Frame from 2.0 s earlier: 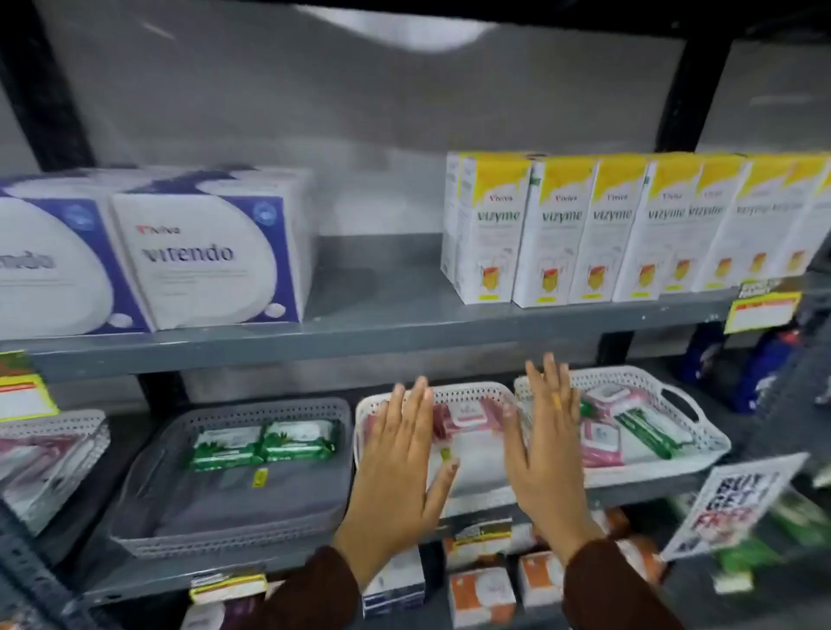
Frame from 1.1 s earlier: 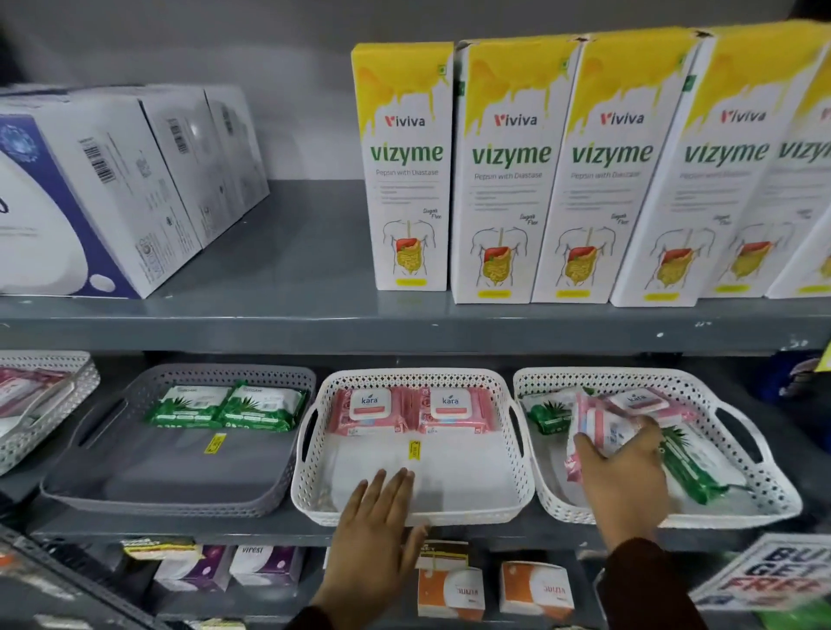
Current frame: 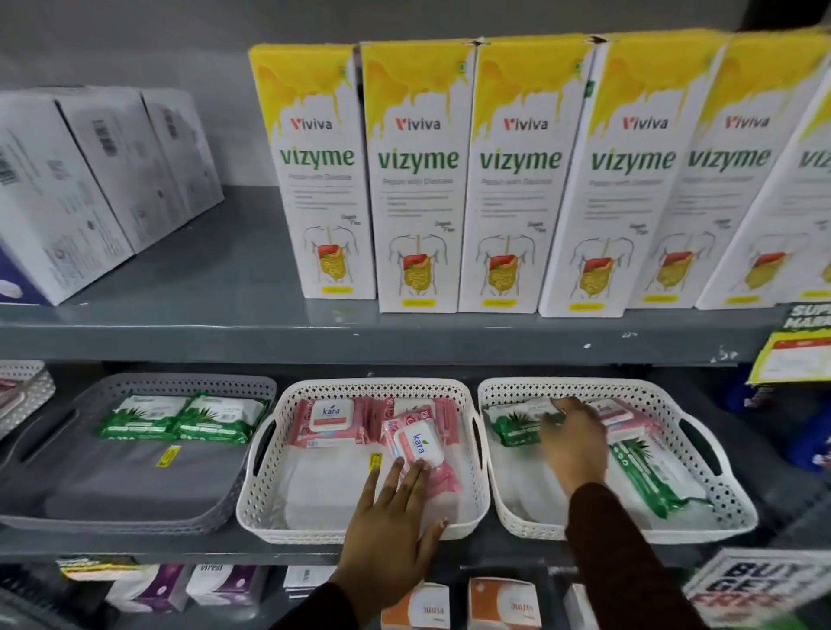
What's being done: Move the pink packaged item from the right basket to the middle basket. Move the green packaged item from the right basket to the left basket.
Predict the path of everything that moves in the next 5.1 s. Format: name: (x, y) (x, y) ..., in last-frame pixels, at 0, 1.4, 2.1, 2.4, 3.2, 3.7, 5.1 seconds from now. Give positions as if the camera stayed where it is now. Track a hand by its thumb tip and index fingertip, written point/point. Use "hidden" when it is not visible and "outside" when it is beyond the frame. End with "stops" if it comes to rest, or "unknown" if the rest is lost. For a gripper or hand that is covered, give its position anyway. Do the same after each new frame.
pink Kara wipes pack: (614, 417) (341, 444) (328, 467) stops
green and white wipes pack: (522, 421) (522, 421) (522, 421) (518, 427) (492, 415) (176, 428) (201, 455)
left hand: (440, 521)/(423, 474) (298, 565)/(297, 503) (409, 610)/(406, 542) (514, 601)/(490, 541) (380, 588)/(383, 530) (183, 567)/(188, 517) (429, 574)/(405, 532)
right hand: (546, 416)/(553, 409) (317, 467)/(342, 424) (468, 442)/(463, 427) (528, 449)/(522, 409) (479, 445)/(512, 407) (195, 467)/(206, 411) (612, 476)/(637, 464)

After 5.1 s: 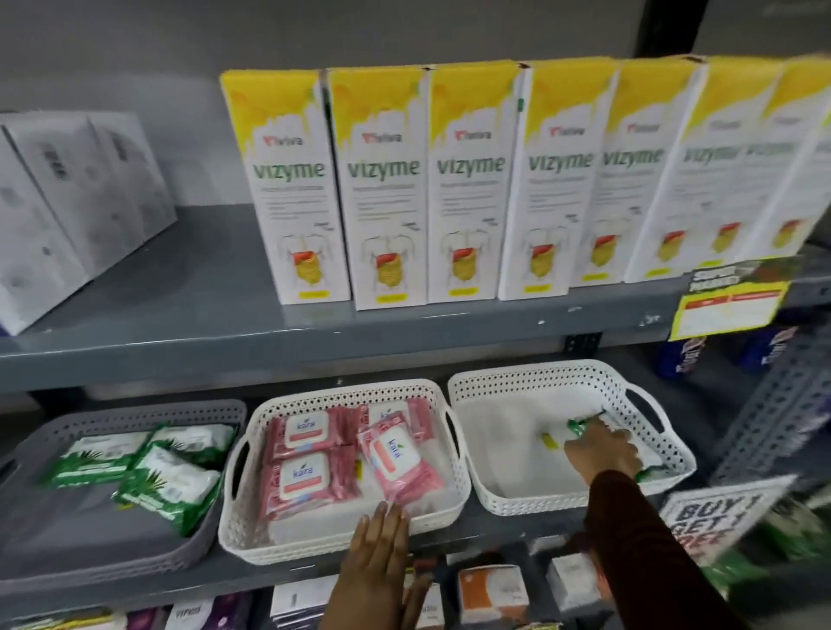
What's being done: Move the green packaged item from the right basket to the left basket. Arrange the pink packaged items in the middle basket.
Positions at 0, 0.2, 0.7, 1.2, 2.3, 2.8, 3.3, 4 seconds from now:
pink Kara wipes pack: (396, 459) (396, 459) (396, 459) (396, 459) (396, 459) (396, 459) (387, 454) (393, 476)
green and white wipes pack: (615, 446) (605, 442) (520, 453) (314, 411) (78, 503) stops
left hand: (424, 561)/(396, 528) (473, 563)/(440, 525) (416, 563)/(402, 541) (167, 584)/(171, 560) (129, 533)/(150, 509) (303, 510)/(311, 490) (335, 470)/(352, 466) (358, 486)/(378, 447)
right hand: (578, 447)/(597, 433) (579, 445)/(604, 421) (517, 469)/(533, 439) (298, 455)/(317, 413) (245, 464)/(231, 450) (329, 519)/(334, 472) (376, 451)/(393, 431) (407, 496)/(383, 442)

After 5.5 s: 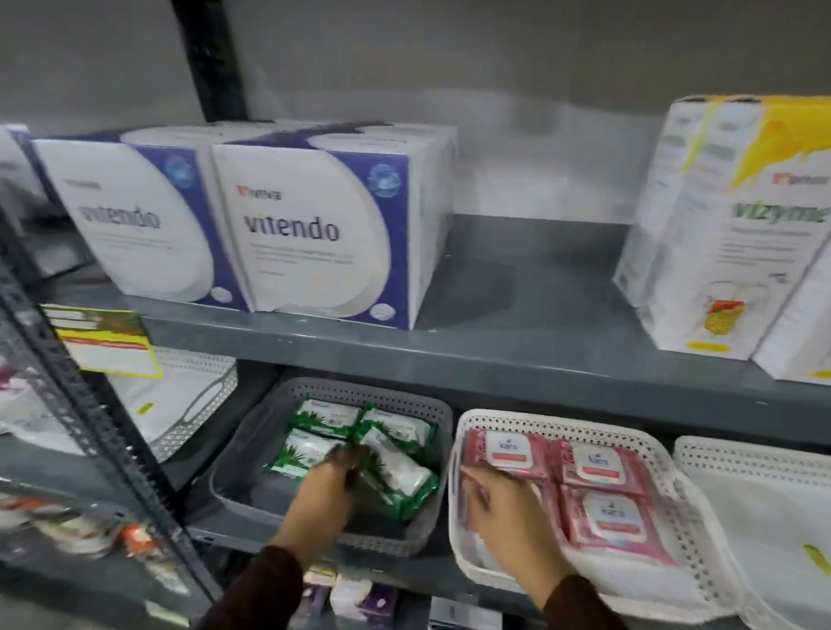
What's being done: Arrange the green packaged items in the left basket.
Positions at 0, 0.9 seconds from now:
left hand: (350, 477)/(367, 449) (318, 464)/(337, 433)
right hand: (469, 490)/(457, 467) (343, 471)/(356, 437)

